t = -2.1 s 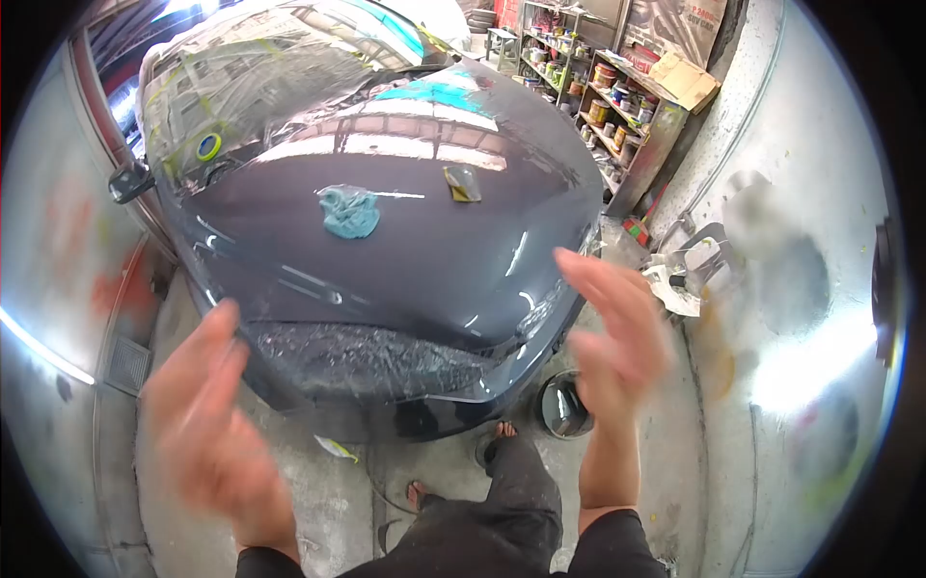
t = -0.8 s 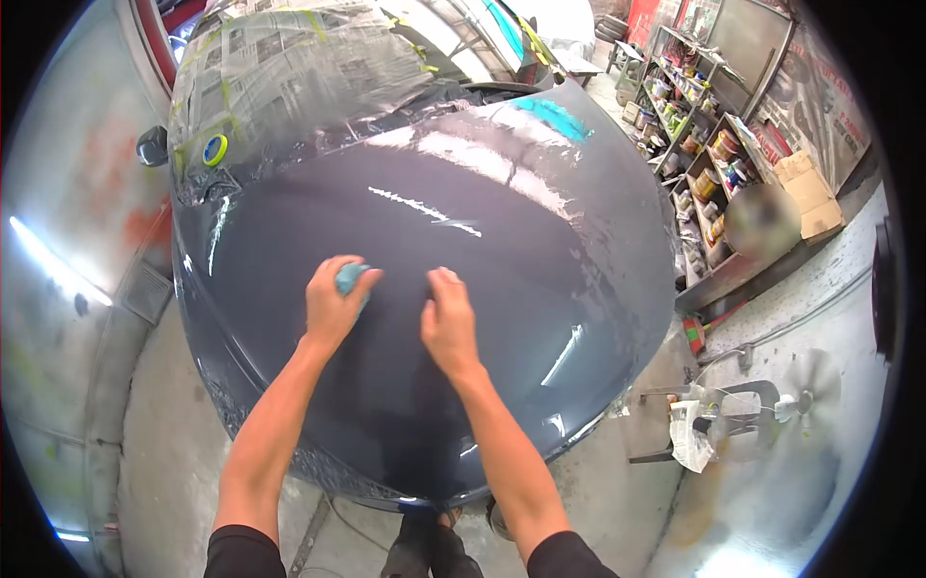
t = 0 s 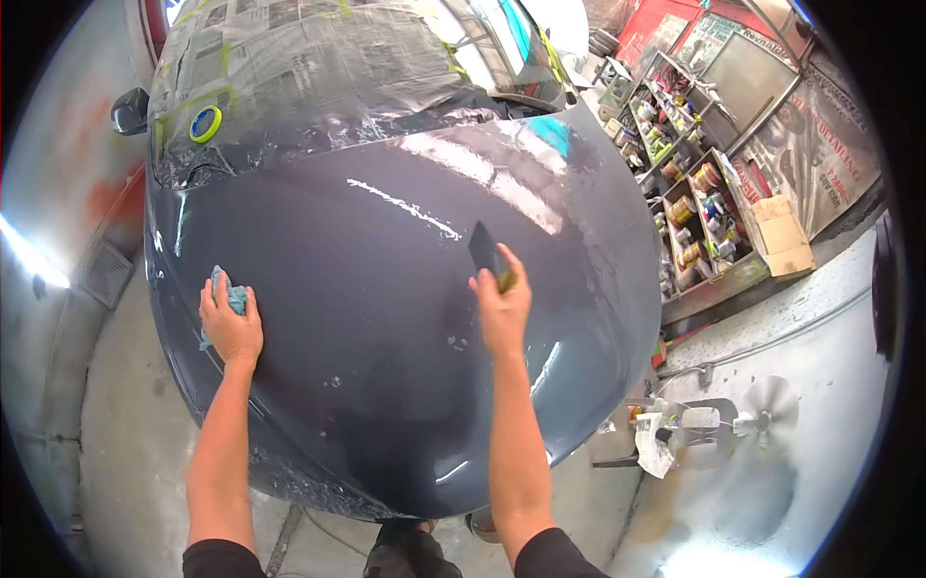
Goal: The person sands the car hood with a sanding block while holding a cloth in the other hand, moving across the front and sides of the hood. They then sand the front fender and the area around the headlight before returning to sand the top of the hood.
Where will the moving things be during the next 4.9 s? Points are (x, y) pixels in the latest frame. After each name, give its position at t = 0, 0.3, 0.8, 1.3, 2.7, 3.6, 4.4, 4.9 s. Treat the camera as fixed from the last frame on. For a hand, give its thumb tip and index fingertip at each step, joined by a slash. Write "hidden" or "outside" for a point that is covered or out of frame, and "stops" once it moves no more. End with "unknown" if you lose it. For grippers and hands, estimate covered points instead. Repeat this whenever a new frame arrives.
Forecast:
light blue cloth: (229, 298) (231, 300) (233, 301) (231, 301) (206, 280) stops
yellow and gray sanding block: (489, 256) (387, 301) (453, 254) hidden (412, 188) (381, 210) (350, 214) (456, 167)
left hand: (245, 290)/(221, 272) (245, 293)/(220, 273) (246, 296)/(221, 273) (239, 296)/(229, 275) (214, 269)/(194, 256) stops
right hand: (477, 274)/(488, 249) (387, 321)/(389, 281) (444, 269)/(449, 237) (494, 239)/(513, 226) (403, 201)/(414, 174) (393, 233)/(393, 203) (353, 241)/(354, 214) (454, 177)/(456, 158)

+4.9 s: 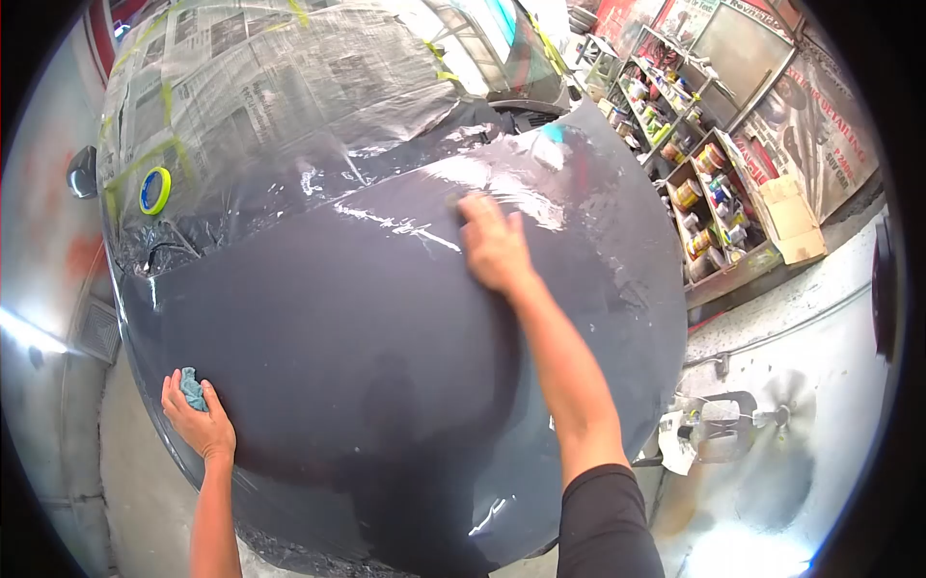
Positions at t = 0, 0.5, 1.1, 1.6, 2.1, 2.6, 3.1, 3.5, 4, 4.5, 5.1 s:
yellow and gray sanding block: (466, 212) (521, 191) (312, 257) (284, 256) (408, 195) (396, 187) (436, 175) (423, 179) (508, 166) (450, 163) (398, 191)
right hand: (465, 229)/(464, 202) (509, 195)/(522, 183) (322, 279)/(316, 246) (300, 274)/(293, 251) (406, 210)/(407, 188) (385, 208)/(393, 182) (432, 182)/(444, 165) (422, 195)/(427, 171) (508, 174)/(508, 162) (444, 175)/(457, 155) (281, 265)/(285, 233)

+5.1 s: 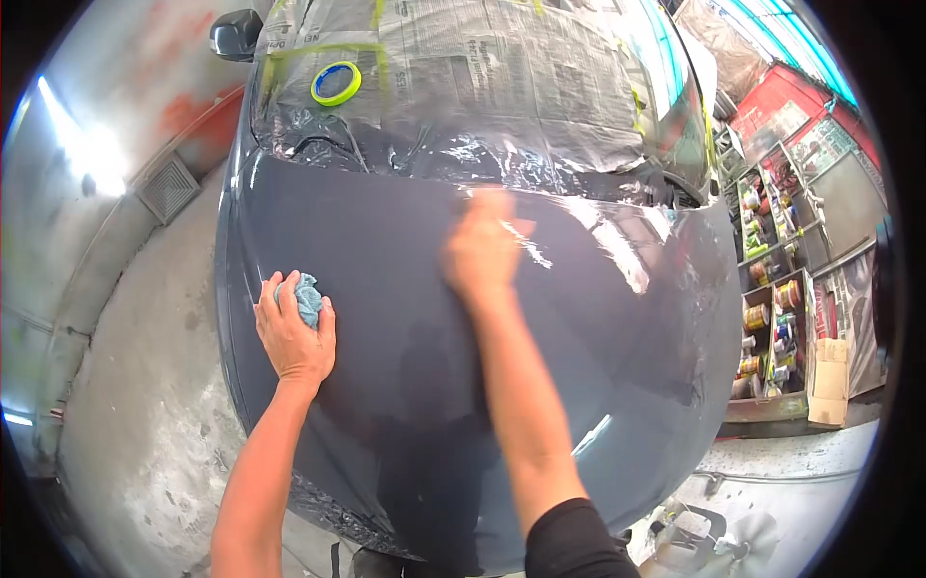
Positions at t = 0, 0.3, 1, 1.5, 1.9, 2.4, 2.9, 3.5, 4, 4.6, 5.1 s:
light blue cloth: (302, 301) (303, 301) (305, 303) (305, 301) (304, 300) (355, 353) (292, 377) (245, 377) stops
yellow and gray sanding block: (585, 214) (560, 216) (355, 288) (411, 344) (492, 344) (395, 404) (405, 366) (499, 310) (511, 266) (491, 240) (433, 216)
left hand: (319, 303)/(292, 273) (319, 302)/(293, 274) (322, 303)/(294, 274) (316, 301)/(296, 274) (310, 302)/(296, 277) (390, 355)/(360, 338) (302, 379)/(285, 362) (257, 379)/(232, 357) (255, 375)/(235, 354) (262, 384)/(235, 358) (255, 380)/(232, 357)
right hand: (463, 224)/(478, 197) (548, 228)/(555, 209) (358, 323)/(364, 281) (404, 376)/(413, 342) (486, 369)/(506, 335) (395, 432)/(403, 398) (409, 396)/(412, 354) (496, 328)/(495, 299) (504, 283)/(512, 249) (468, 257)/(475, 227) (423, 242)/(430, 214)

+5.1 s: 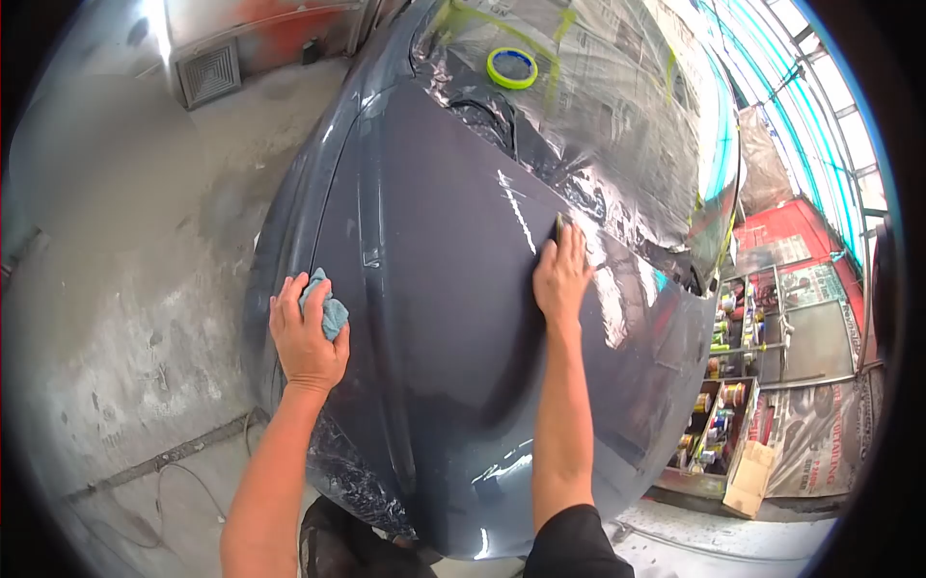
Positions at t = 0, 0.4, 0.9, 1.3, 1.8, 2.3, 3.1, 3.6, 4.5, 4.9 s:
yellow and gray sanding block: (563, 230) (541, 216) (562, 217) (481, 168) (497, 172) (475, 162) (394, 98) (395, 107) (407, 112) (411, 107)
right hand: (545, 246)/(558, 226) (535, 228)/(544, 206) (554, 228)/(564, 204) (482, 194)/(489, 164) (499, 199)/(511, 170) (477, 190)/(487, 158) (389, 117)/(400, 89) (392, 127)/(403, 98) (399, 129)/(417, 105) (400, 123)/(419, 98)

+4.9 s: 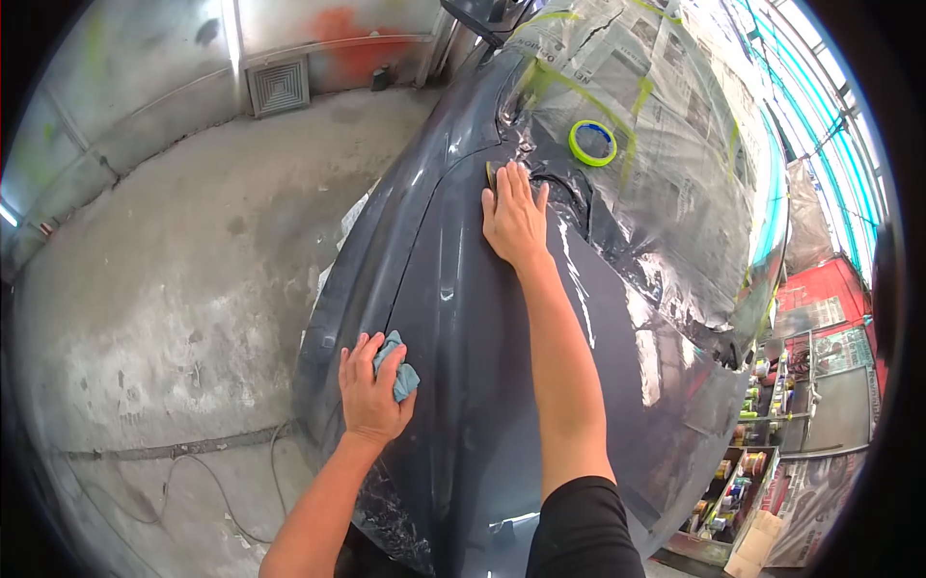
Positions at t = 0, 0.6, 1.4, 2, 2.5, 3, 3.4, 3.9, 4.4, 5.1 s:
light blue cloth: (398, 370) (399, 371) (399, 372) (400, 374) (401, 374) (410, 377) (412, 382) (416, 393) (406, 396) (427, 456)
yellow and gray sanding block: (496, 178) (477, 169) (457, 374) (451, 495) (459, 498) (466, 558) (466, 559) (465, 560) (420, 545) (406, 470)
left hand: (410, 379)/(402, 345) (409, 383)/(403, 348) (409, 376)/(403, 349) (410, 376)/(406, 353) (414, 372)/(410, 351) (419, 380)/(419, 359) (419, 389)/(421, 368) (419, 397)/(427, 381) (417, 399)/(429, 389) (434, 476)/(427, 451)
right hand: (485, 193)/(504, 168) (469, 184)/(485, 152) (447, 409)/(468, 362) (431, 518)/(456, 490) (433, 518)/(472, 495) (447, 558)/(481, 557) (445, 558)/(478, 559) (442, 554)/(478, 558) (396, 553)/(432, 542) (372, 474)/(417, 465)

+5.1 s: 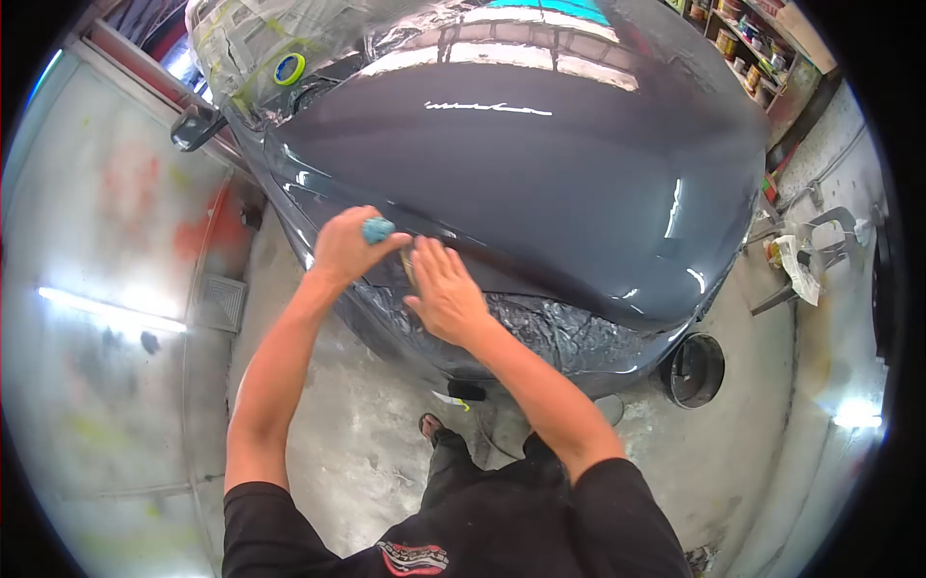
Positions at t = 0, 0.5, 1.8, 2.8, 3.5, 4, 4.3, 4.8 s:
light blue cloth: (376, 230) (296, 189) (272, 175) stops
yellow and gray sanding block: (414, 266) (328, 224) (341, 273) (406, 274) (347, 239) (338, 240) (359, 253) (351, 238)
left hand: (403, 233)/(377, 229) (309, 181)/(300, 183) (277, 172)/(265, 170) stops
right hand: (405, 298)/(414, 254) (325, 252)/(333, 213) (327, 301)/(346, 262) (394, 301)/(422, 270) (346, 270)/(353, 229) (341, 272)/(344, 227) (359, 285)/(362, 238) (353, 267)/(357, 225)

